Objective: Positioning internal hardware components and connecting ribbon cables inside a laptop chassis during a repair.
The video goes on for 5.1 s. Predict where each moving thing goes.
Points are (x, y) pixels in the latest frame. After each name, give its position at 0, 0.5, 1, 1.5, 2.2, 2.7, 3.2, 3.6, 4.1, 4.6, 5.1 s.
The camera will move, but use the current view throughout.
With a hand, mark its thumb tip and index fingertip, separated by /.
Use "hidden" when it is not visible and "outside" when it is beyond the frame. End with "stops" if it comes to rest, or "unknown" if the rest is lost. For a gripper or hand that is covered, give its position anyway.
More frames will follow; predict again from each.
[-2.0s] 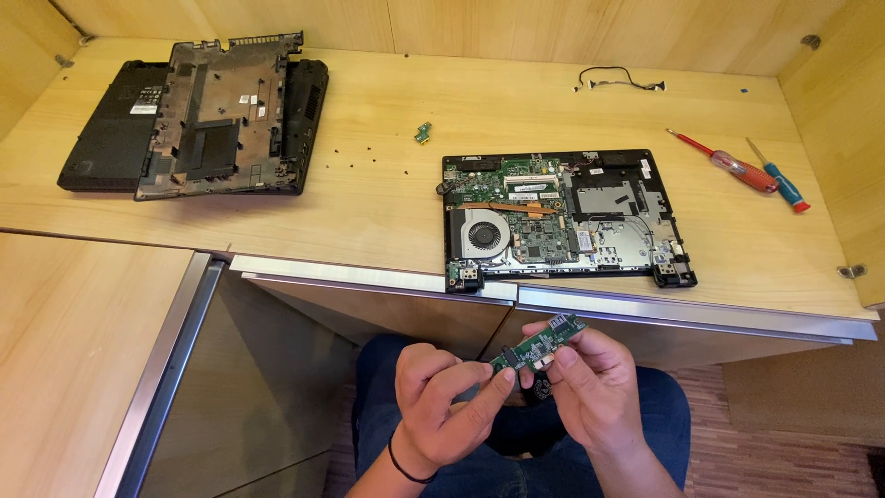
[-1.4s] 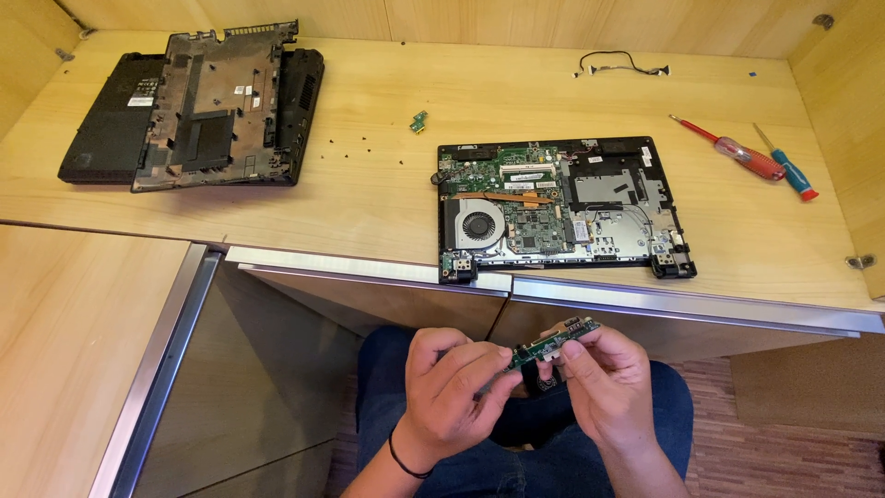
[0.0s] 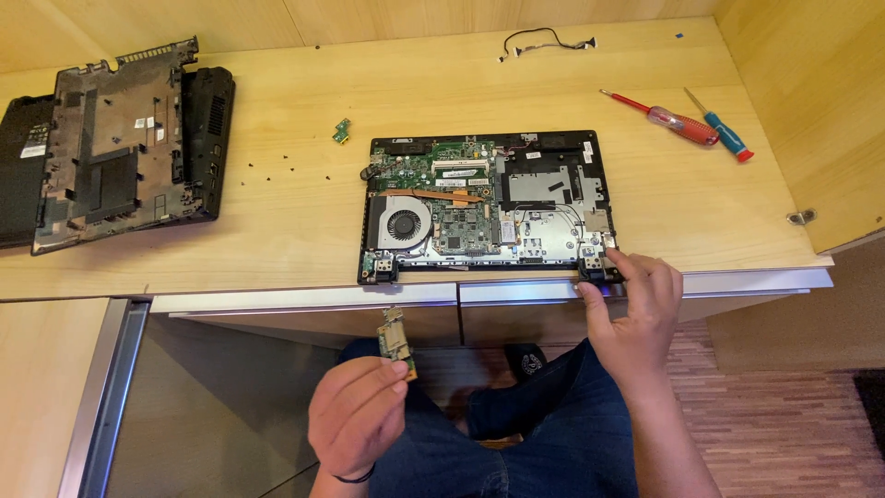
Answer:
long green circuit board: (396, 343) (542, 318) (591, 263) (571, 255) (565, 252) (560, 278) (592, 244) (608, 244) stops
left hand: (403, 383)/(401, 384) (542, 367)/(539, 372) (559, 292)/(546, 306) (537, 277)/(524, 268) (539, 284)/(527, 283) (566, 252)/(548, 238) (606, 218)/(601, 204) (597, 259)/(614, 222) (602, 258)/(618, 233) stops
right hand: (585, 280)/(611, 251) (624, 283)/(625, 263) (706, 222)/(698, 213) (710, 225)/(699, 217) (708, 227)/(696, 218) (688, 248)/(681, 233) (677, 248)/(667, 234) (675, 248)/(662, 236) stops

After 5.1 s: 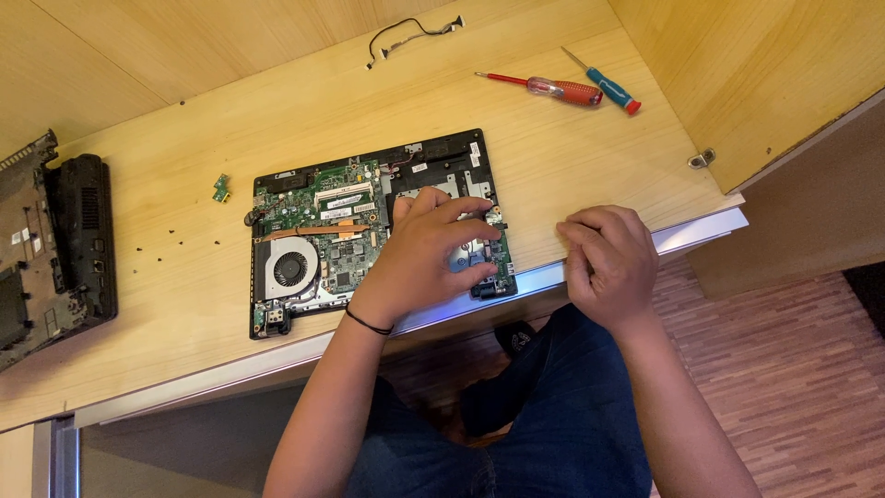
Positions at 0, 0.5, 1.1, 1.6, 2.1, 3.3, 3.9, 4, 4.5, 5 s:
long green circuit board: (496, 249) (497, 248) (497, 243) (469, 236) (493, 224) stops
left hand: (493, 269)/(495, 241) (491, 271)/(493, 232) (486, 276)/(490, 216) (461, 265)/(464, 211) (483, 247)/(487, 212) (494, 254)/(497, 213) (490, 249)/(495, 214) (489, 247)/(494, 213) (484, 240)/(488, 213) (481, 242)/(487, 202)
right hand: (575, 233)/(556, 229) (575, 235)/(557, 230) (575, 235)/(556, 229) (575, 235)/(557, 230) (577, 236)/(555, 227) (539, 260)/(520, 251) (522, 262)/(503, 252) (524, 262)/(504, 250) (525, 262)/(503, 253) (525, 264)/(494, 254)

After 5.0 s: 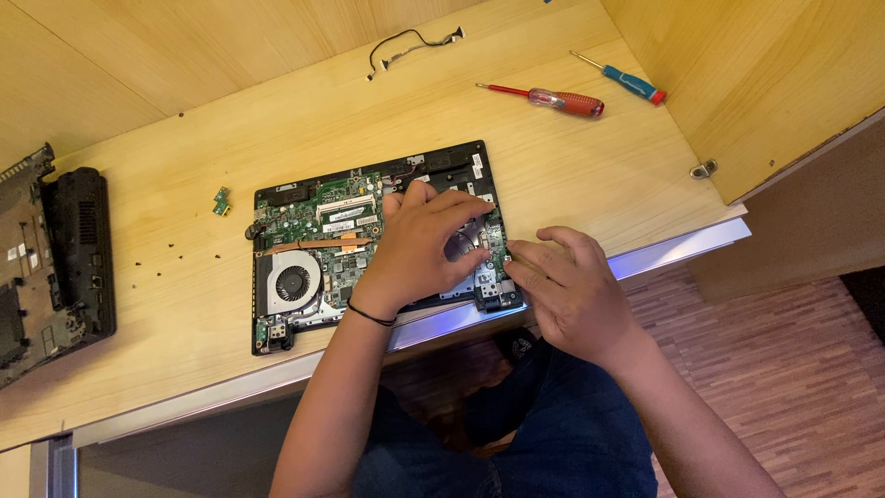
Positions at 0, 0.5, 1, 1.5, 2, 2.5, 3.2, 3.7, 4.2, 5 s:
left hand: (484, 255)/(489, 215) (480, 257)/(483, 217) (483, 256)/(487, 221) (505, 267)/(495, 216) (495, 282)/(506, 226) (494, 280)/(503, 225) (498, 283)/(505, 225) (495, 279)/(494, 212) stops
right hand: (529, 277)/(497, 267) (531, 282)/(494, 272) (588, 222)/(569, 195) (620, 144)/(616, 99) (620, 144)/(619, 102) (620, 143)/(618, 107) (620, 144)/(615, 112) (619, 144)/(614, 112) (619, 143)/(613, 113) (606, 149)/(591, 126)

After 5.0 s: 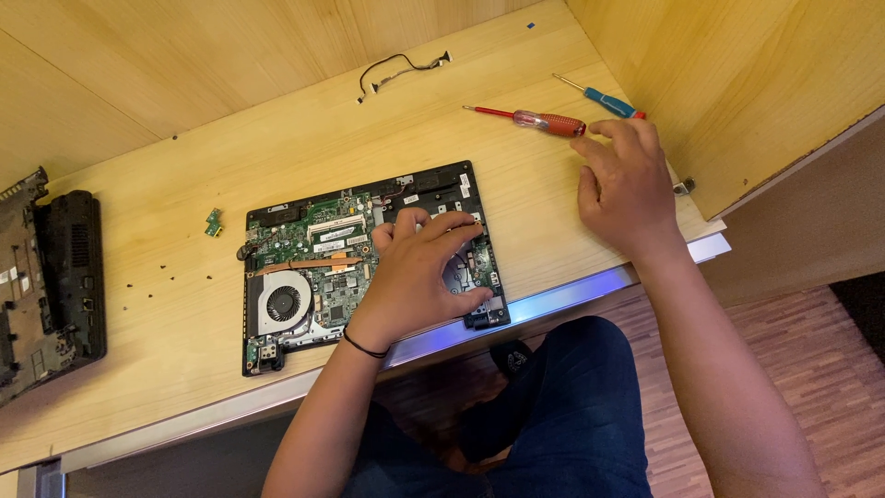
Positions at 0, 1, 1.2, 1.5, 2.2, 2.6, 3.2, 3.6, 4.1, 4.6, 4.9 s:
long green circuit board: (481, 259) (479, 261) (477, 265) (475, 265) (469, 283) stops
small green circuit board: (213, 223) (213, 223) (213, 223) (213, 223) (213, 223) (216, 218) (397, 311) (460, 316) (460, 326) (456, 329) (463, 326)
red screwdriver: (531, 120) (531, 120) (531, 120) (531, 120) (529, 124) (535, 122) (535, 127) (541, 132) (548, 142) stops
left hand: (483, 298)/(478, 234) (485, 296)/(478, 239) (483, 301)/(480, 229) (486, 295)/(481, 235) (282, 236)/(286, 226) (221, 234)/(218, 214) (400, 321)/(407, 279) (464, 332)/(456, 285) (462, 344)/(450, 310) (440, 334)/(451, 313) (450, 326)/(468, 308)
right hand: (588, 168)/(573, 146) (512, 261)/(487, 246) (527, 247)/(505, 213) (549, 214)/(536, 177) (546, 159)/(534, 142) (551, 151)/(542, 141) (553, 155)/(540, 148) (554, 157)/(539, 150) (500, 341)/(485, 254) (482, 362)/(473, 303) (485, 358)/(480, 332)

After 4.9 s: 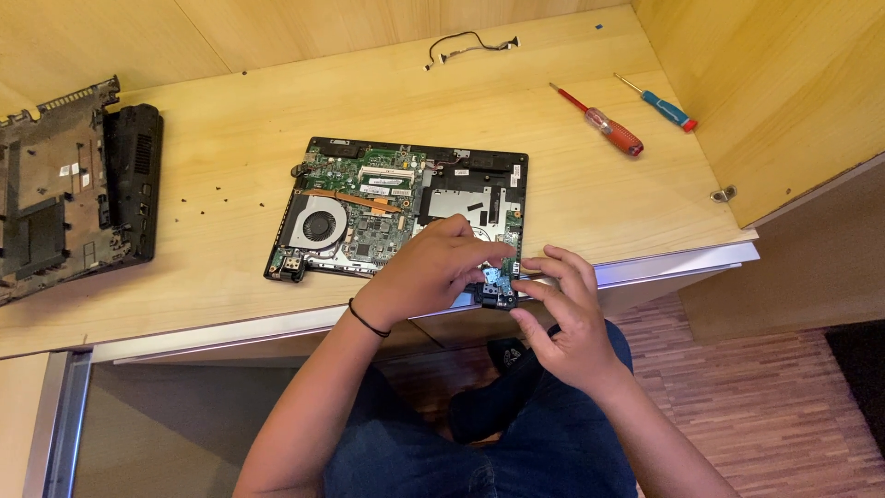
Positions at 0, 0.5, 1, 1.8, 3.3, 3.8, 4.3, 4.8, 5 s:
small green circuit board: (495, 277) (502, 275) (500, 279) (505, 291) stops
left hand: (483, 275)/(504, 259) (487, 278)/(511, 261) (498, 288)/(502, 263) (496, 299)/(504, 284) (514, 297)/(521, 281) (494, 284)/(506, 272) (494, 289)/(505, 273) (500, 283)/(513, 269) (497, 282)/(509, 271)
right hand: (512, 309)/(511, 284) (512, 307)/(513, 288) (512, 292)/(514, 272) (502, 262)/(494, 271) (538, 257)/(526, 253) (519, 296)/(516, 279) stops

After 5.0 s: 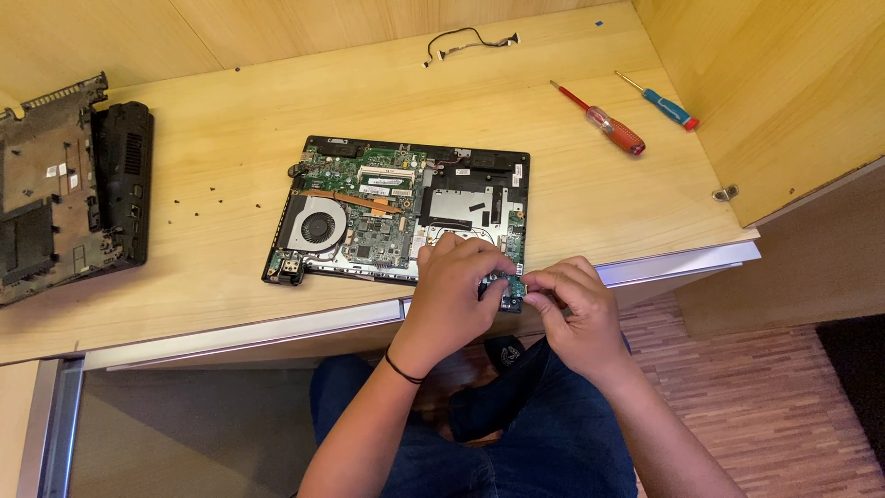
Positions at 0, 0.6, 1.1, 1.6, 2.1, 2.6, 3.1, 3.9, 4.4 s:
left hand: (502, 283)/(514, 272) (499, 288)/(506, 281) (492, 291)/(505, 285) (492, 286)/(503, 270) (489, 292)/(504, 279) (493, 302)/(511, 281) (495, 306)/(509, 285) (496, 310)/(511, 288) (504, 302)/(512, 269)
right hand: (523, 291)/(521, 282) (517, 296)/(518, 283) (516, 297)/(516, 283) (517, 296)/(519, 283) (520, 297)/(519, 282) (535, 301)/(516, 294) (541, 298)/(525, 272) (546, 230)/(513, 218) (602, 157)/(625, 120)

